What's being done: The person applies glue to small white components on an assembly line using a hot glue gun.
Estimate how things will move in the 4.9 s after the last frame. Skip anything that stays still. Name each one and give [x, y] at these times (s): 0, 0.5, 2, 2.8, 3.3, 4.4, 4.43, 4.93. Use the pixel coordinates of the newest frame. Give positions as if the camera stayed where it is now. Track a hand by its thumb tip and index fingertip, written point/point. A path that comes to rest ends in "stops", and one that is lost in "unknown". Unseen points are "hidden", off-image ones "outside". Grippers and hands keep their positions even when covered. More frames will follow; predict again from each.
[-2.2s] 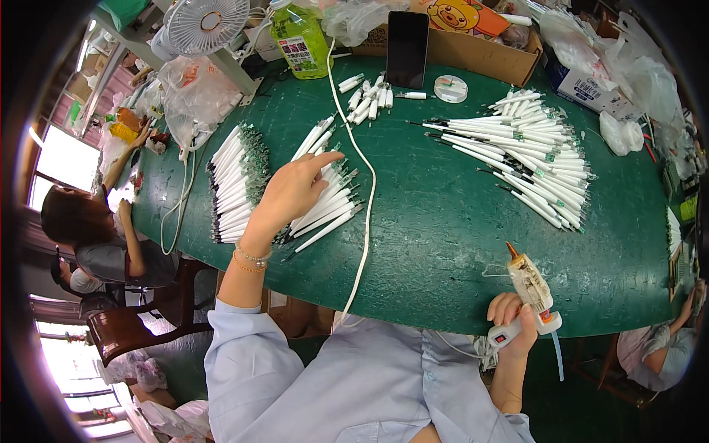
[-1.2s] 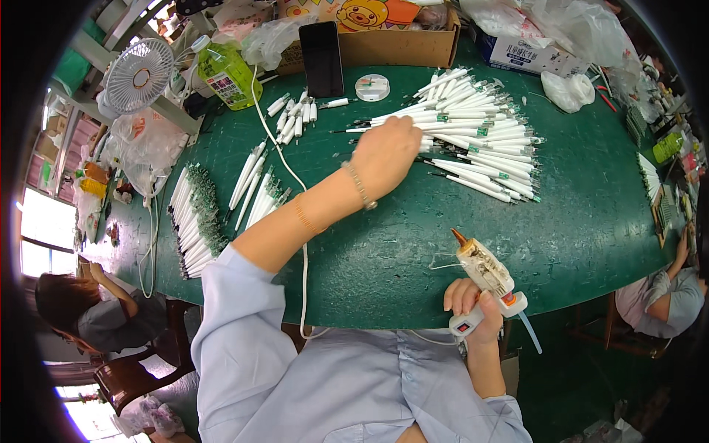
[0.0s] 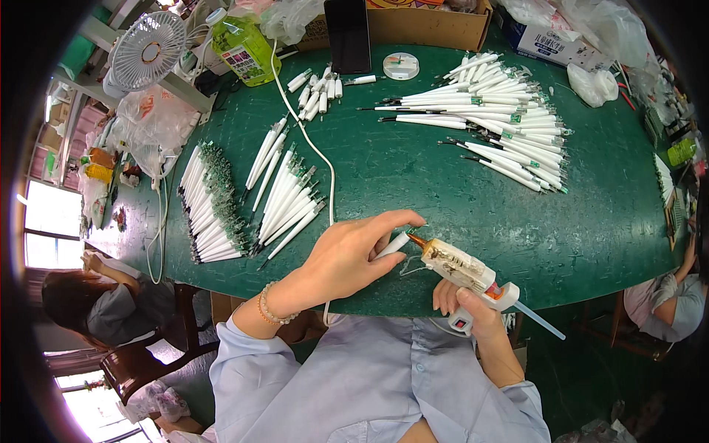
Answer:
white hot glue gun: [465, 271] [467, 271] [557, 267] [468, 280] [461, 277] [460, 279] [459, 278] [500, 263]
white stylus with green circuit board: hidden hidden [523, 186] [380, 255] [381, 256] [376, 256] [376, 256] [290, 213]
left hand: [396, 259]/[416, 219] [396, 255]/[416, 218] [515, 185]/[517, 181] [387, 269]/[402, 226] [389, 266]/[407, 227] [389, 265]/[407, 227] [389, 265]/[406, 227] [299, 214]/[308, 183]
right hand: [464, 290]/[455, 310] [460, 294]/[447, 288] [556, 282]/[529, 297] [467, 301]/[452, 314] [459, 297]/[451, 311] [454, 298]/[442, 300] [452, 298]/[442, 300] [496, 280]/[483, 301]

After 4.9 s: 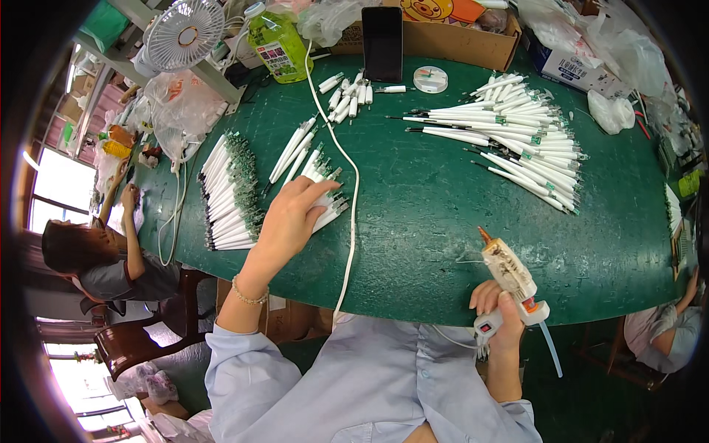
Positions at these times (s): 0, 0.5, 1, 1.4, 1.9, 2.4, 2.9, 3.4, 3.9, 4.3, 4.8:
white hot glue gun: [511, 277] [528, 280] [526, 279] [500, 280] [512, 264] [509, 247] [506, 245] [511, 253] [490, 283] [475, 293] [471, 292]
white stylus with green circuit board: hidden [472, 139] [439, 152] [404, 240] [422, 260] [437, 287] [443, 283] [431, 276] [400, 253] [398, 266] [396, 269]
left hand: [322, 212]/[334, 182] [464, 141]/[469, 134] [419, 161]/[425, 141] [411, 249]/[422, 204] [430, 263]/[441, 210] [442, 296]/[456, 275] [442, 296]/[455, 271] [441, 283]/[453, 228] [412, 254]/[412, 200] [401, 275]/[420, 236] [403, 277]/[425, 240]
right hand: [506, 293]/[491, 313] [522, 294]/[502, 311] [522, 298]/[502, 313] [494, 301]/[478, 314] [498, 282]/[481, 288] [476, 273]/[481, 260] [477, 268]/[479, 259] [486, 274]/[479, 263] [490, 304]/[474, 315] [471, 314]/[460, 326] [461, 314]/[450, 305]

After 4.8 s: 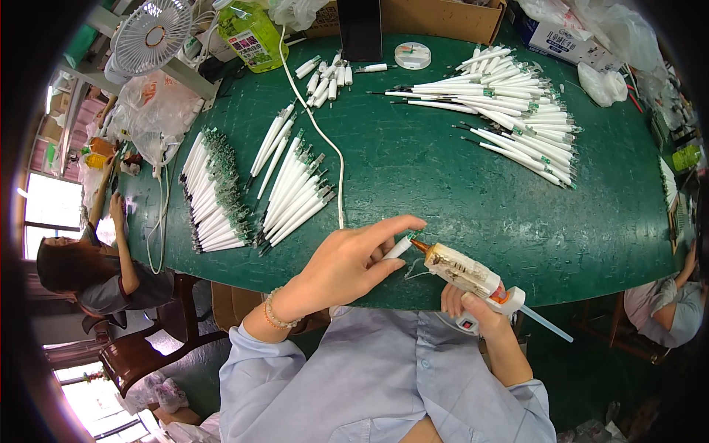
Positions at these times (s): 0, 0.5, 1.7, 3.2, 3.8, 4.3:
white hot glue gun: [470, 276] [470, 275] [537, 265] [474, 271] stops
white stylus with green circuit board: [439, 105] [439, 105] [439, 105] [397, 248] [397, 246] [393, 253]
left hand: [397, 265]/[417, 225] [395, 263]/[415, 223] [425, 127]/[437, 118] [405, 257]/[428, 217] [403, 255]/[428, 218] [400, 262]/[424, 224]
right hand: [462, 299]/[449, 290] [462, 298]/[449, 288] [533, 285]/[512, 300] [469, 290]/[456, 291] [468, 290]/[460, 299] [463, 291]/[456, 295]

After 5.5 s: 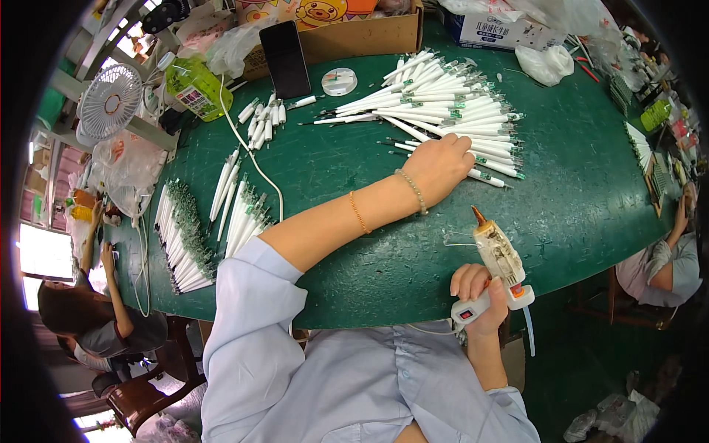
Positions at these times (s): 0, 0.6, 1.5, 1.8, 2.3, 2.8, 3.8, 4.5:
white hot glue gun: [501, 259] [432, 283] [423, 284] [422, 282] [430, 274] [453, 272] [469, 271] [468, 264]
white stylus with green circuit board: [476, 174] [343, 265] [339, 271] [338, 270] [313, 252] [234, 204] hidden hidden
short white tube component: hidden hidden hidden hidden hidden hidden [259, 121] [242, 130]
left hand: [464, 175]/[464, 165] [350, 276]/[358, 233] [348, 279]/[358, 241] [345, 277]/[358, 240] [323, 263]/[329, 221] [234, 202]/[242, 176] [257, 130]/[250, 133] [241, 135]/[240, 138]
right hand: [498, 279]/[474, 299] [431, 305]/[424, 318] [416, 307]/[403, 295] [416, 306]/[403, 291] [425, 298]/[414, 295] [450, 293]/[444, 310] [467, 293]/[457, 306] [460, 290]/[453, 302]

